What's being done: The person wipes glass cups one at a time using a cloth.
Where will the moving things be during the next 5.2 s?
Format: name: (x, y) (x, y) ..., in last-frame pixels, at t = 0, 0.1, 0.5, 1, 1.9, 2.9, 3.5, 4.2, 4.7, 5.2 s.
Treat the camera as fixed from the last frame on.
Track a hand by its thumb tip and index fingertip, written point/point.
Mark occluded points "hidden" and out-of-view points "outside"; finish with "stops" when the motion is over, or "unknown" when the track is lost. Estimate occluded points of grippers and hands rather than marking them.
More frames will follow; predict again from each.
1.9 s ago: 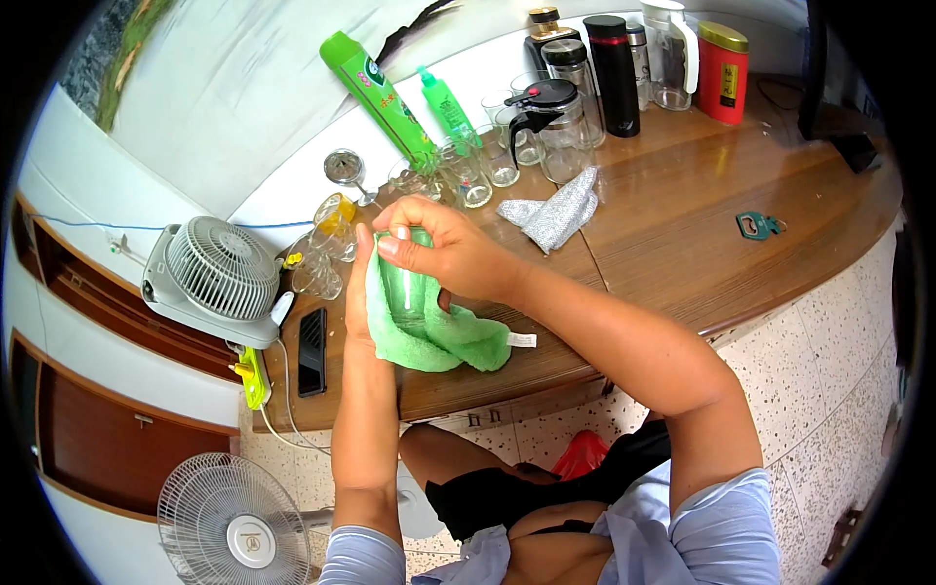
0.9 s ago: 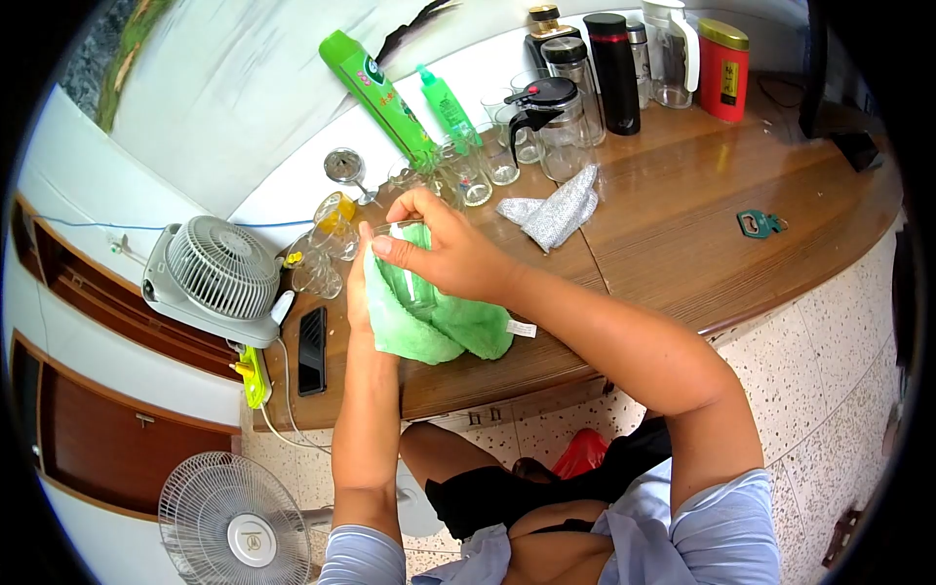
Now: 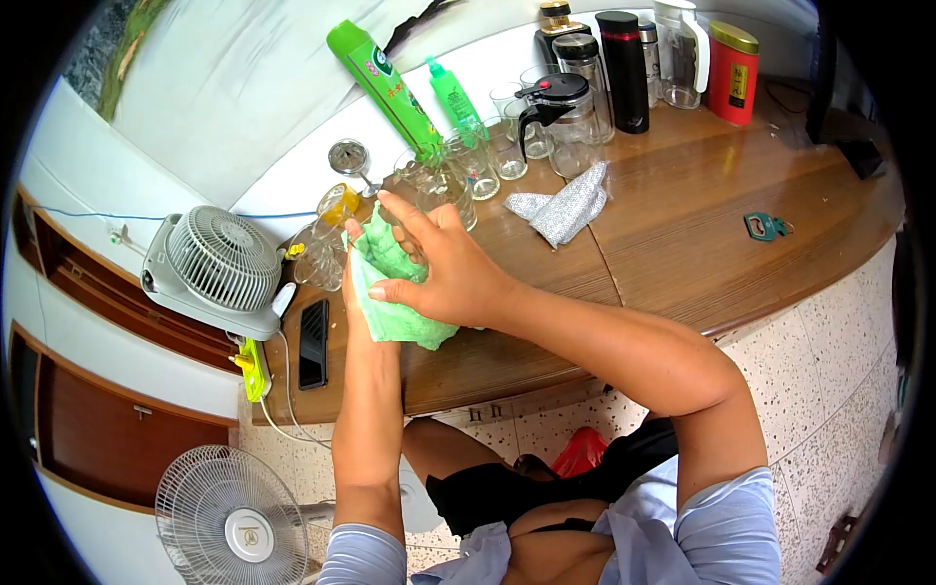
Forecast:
clear glass cup: (396, 257) (394, 257) (392, 252) (397, 244) (412, 254) (409, 243) (406, 244) (400, 246) stops
green cloth: (401, 304) (400, 304) (401, 303) (407, 298) (422, 298) (437, 301) (436, 304) (437, 304) (426, 310) (428, 310)
left hand: (339, 226)/(391, 220) (343, 225)/(390, 229) (345, 222)/(385, 242) (327, 227)/(387, 217) (341, 221)/(394, 210) (350, 229)/(395, 245) (338, 229)/(377, 258) stops
right hand: (379, 297)/(390, 197) (376, 296)/(389, 197) (380, 284)/(399, 210) (384, 267)/(400, 221) (394, 236)/(404, 238) (398, 215)/(416, 239) (391, 225)/(399, 247) (389, 243)/(386, 244) (401, 268)/(394, 213) (401, 273)/(392, 206)

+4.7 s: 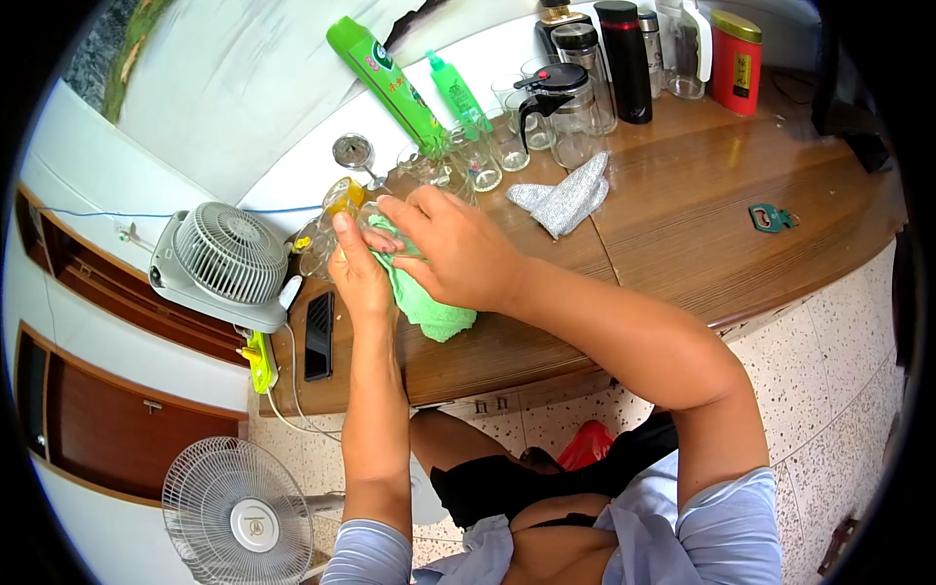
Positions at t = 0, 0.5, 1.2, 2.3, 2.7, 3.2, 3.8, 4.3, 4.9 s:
clear glass cup: (395, 235) (393, 238) (396, 249) (413, 250) (402, 233) (403, 251) (411, 225) (402, 217) (428, 229)
green cloth: (426, 301) (427, 301) (410, 271) (428, 291) (425, 296) (382, 262) (407, 269) (409, 307) (438, 294)
left hand: (334, 218)/(377, 249) (330, 222)/(375, 245) (357, 226)/(374, 191) (390, 218)/(407, 216) (396, 247)/(396, 198) (336, 259)/(336, 199) (380, 226)/(386, 218) (360, 221)/(389, 167) (387, 218)/(426, 201)
right hand: (400, 259)/(392, 205) (401, 264)/(391, 199) (402, 279)/(399, 201) (407, 280)/(413, 216) (403, 261)/(402, 188) (379, 263)/(387, 183) (389, 239)/(404, 151) (391, 216)/(399, 157) (395, 237)/(400, 194)

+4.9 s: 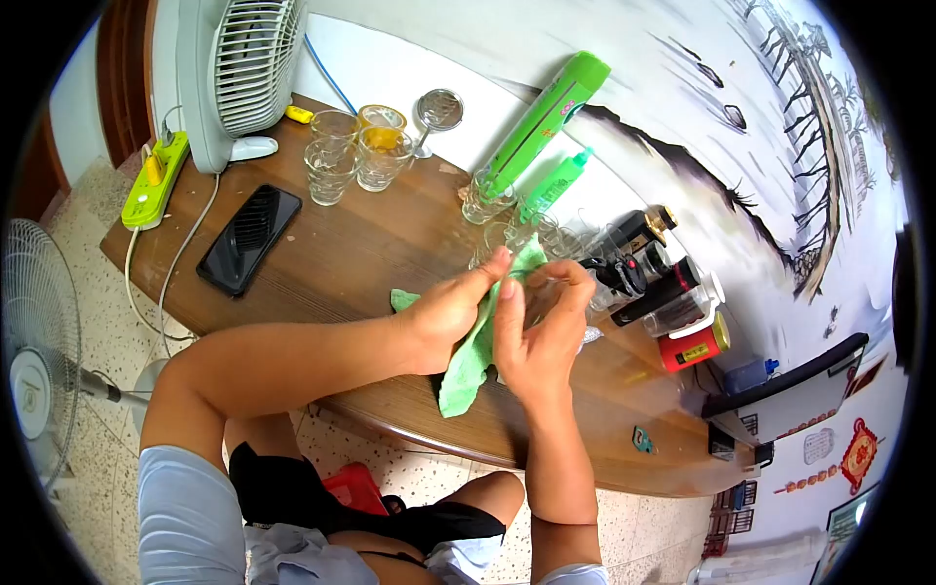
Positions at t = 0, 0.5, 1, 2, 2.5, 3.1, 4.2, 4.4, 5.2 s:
clear glass cup: (532, 307) (538, 308) (555, 305) (556, 304) (522, 317) (546, 307) (482, 357) (486, 361) (525, 327)
green cloth: (471, 348) (474, 359) (482, 360) (480, 357) (476, 343) (480, 359) (469, 370) (474, 372) (482, 382)
left hand: (496, 250)/(535, 276) (505, 257)/(534, 239) (516, 277)/(544, 271) (516, 278)/(545, 288) (511, 256)/(540, 242) (541, 299)/(551, 283) (509, 249)/(537, 297) (512, 246)/(550, 296) (537, 379)/(552, 335)
right hand: (507, 284)/(552, 266) (518, 287)/(552, 272) (534, 282)/(576, 267) (534, 276)/(577, 269) (528, 283)/(557, 297) (558, 273)/(575, 294) (503, 301)/(522, 334) (505, 304)/(524, 335) (536, 288)/(540, 324)

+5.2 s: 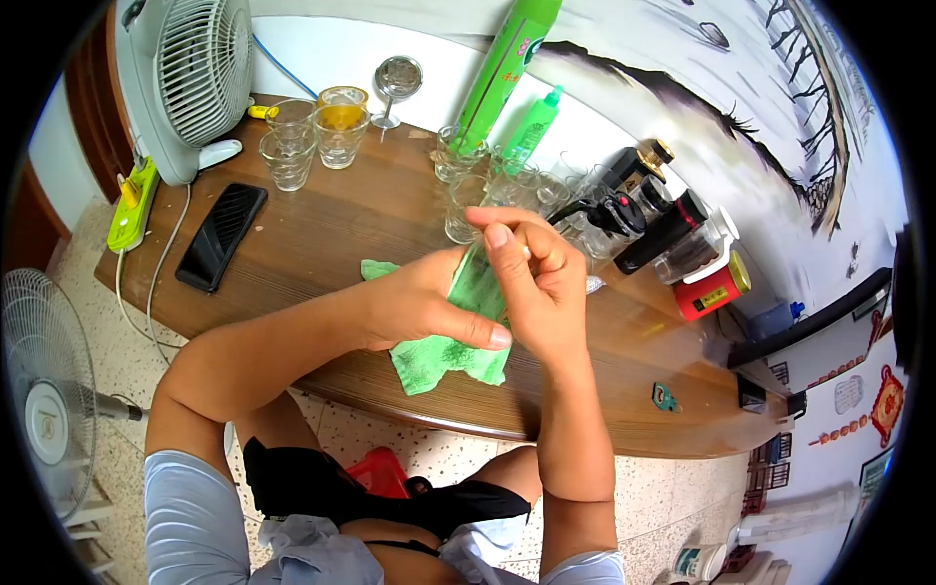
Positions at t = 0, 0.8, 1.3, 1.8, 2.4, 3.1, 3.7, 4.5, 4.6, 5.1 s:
clear glass cup: (487, 278) (495, 276) (482, 287) (473, 273) (476, 264) (509, 258) (455, 294) (498, 272) (481, 280) (506, 274)
green cloth: (446, 345) (440, 356) (436, 354) (441, 340) (444, 345) (445, 348) (431, 336) (451, 337) (444, 339) (460, 327)
left hand: (506, 337)/(526, 285) (503, 336)/(506, 267) (474, 337)/(509, 303) (493, 300)/(501, 247) (489, 301)/(495, 223) (489, 316)/(495, 221) (465, 239)/(479, 205) (497, 254)/(487, 264) (486, 251)/(481, 259) (486, 247)/(484, 267)
right hand: (490, 231)/(505, 272) (515, 222)/(528, 261) (521, 263)/(505, 279) (492, 233)/(501, 245) (496, 226)/(503, 253) (547, 208)/(539, 242) (464, 241)/(479, 265) (525, 211)/(530, 248) (505, 218)/(511, 257) (542, 207)/(535, 250)

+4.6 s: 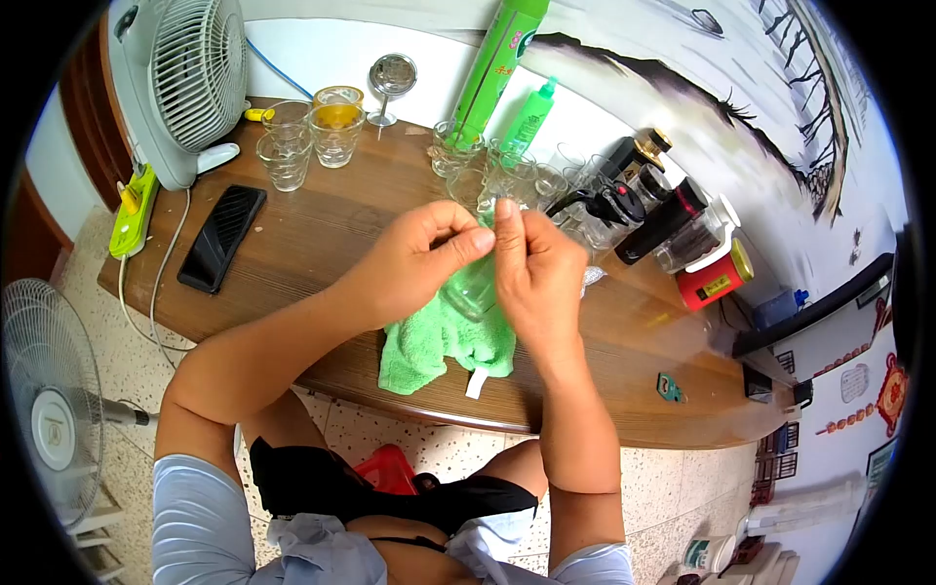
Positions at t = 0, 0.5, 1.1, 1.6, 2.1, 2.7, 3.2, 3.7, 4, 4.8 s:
clear glass cup: (478, 272) (503, 265) (482, 307) (500, 300) (462, 281) (482, 277) (526, 261) (485, 294) (469, 262) (497, 257)
green cloth: (443, 332) (459, 320) (466, 335) (480, 332) (429, 324) (462, 320) (499, 324) (477, 331) (452, 312) (463, 326)
left hand: (482, 243)/(478, 251) (482, 238)/(481, 259) (483, 201)/(502, 225) (479, 246)/(483, 260) (455, 181)/(491, 196) (461, 208)/(491, 206) (498, 255)/(490, 268) (481, 228)/(481, 249) (436, 171)/(499, 202) (469, 207)/(492, 237)
right hand: (500, 209)/(508, 248) (536, 197)/(532, 241) (497, 227)/(490, 254) (538, 212)/(524, 251) (478, 260)/(475, 276) (527, 223)/(510, 243) (561, 213)/(538, 230) (504, 230)/(497, 246) (492, 251)/(485, 239) (510, 248)/(523, 233)

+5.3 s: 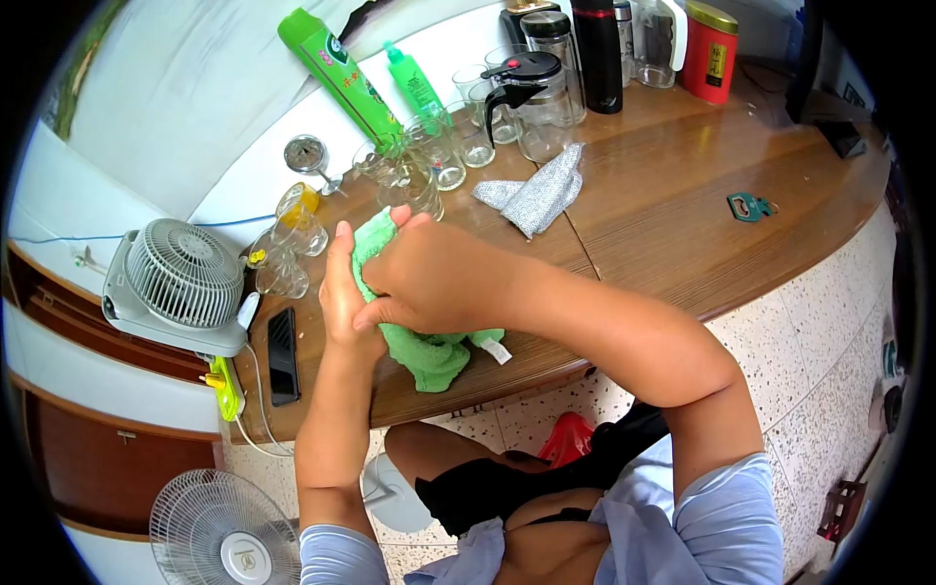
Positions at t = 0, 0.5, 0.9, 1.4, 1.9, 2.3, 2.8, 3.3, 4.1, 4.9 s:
clear glass cup: (392, 287) (407, 271) (388, 282) (400, 283) (397, 280) (401, 275) (405, 248) (397, 277) (397, 277) (410, 264)
green cloth: (423, 342) (428, 326) (408, 335) (413, 332) (414, 334) (417, 335) (421, 316) (414, 335) (417, 343) (424, 327)
left hand: (339, 223)/(400, 211) (333, 225)/(405, 206) (336, 224)/(387, 211) (329, 222)/(396, 203) (346, 226)/(400, 214) (334, 223)/(387, 194) (399, 253)/(397, 203) (335, 225)/(397, 209) (336, 225)/(400, 221) (354, 234)/(405, 219)
right hand: (377, 322)/(408, 293) (392, 250)/(404, 242) (392, 318)/(408, 296) (422, 285)/(413, 279) (409, 287)/(405, 281) (404, 276)/(404, 270) (418, 218)/(391, 204) (411, 293)/(407, 287) (396, 278)/(394, 274) (414, 245)/(413, 235)

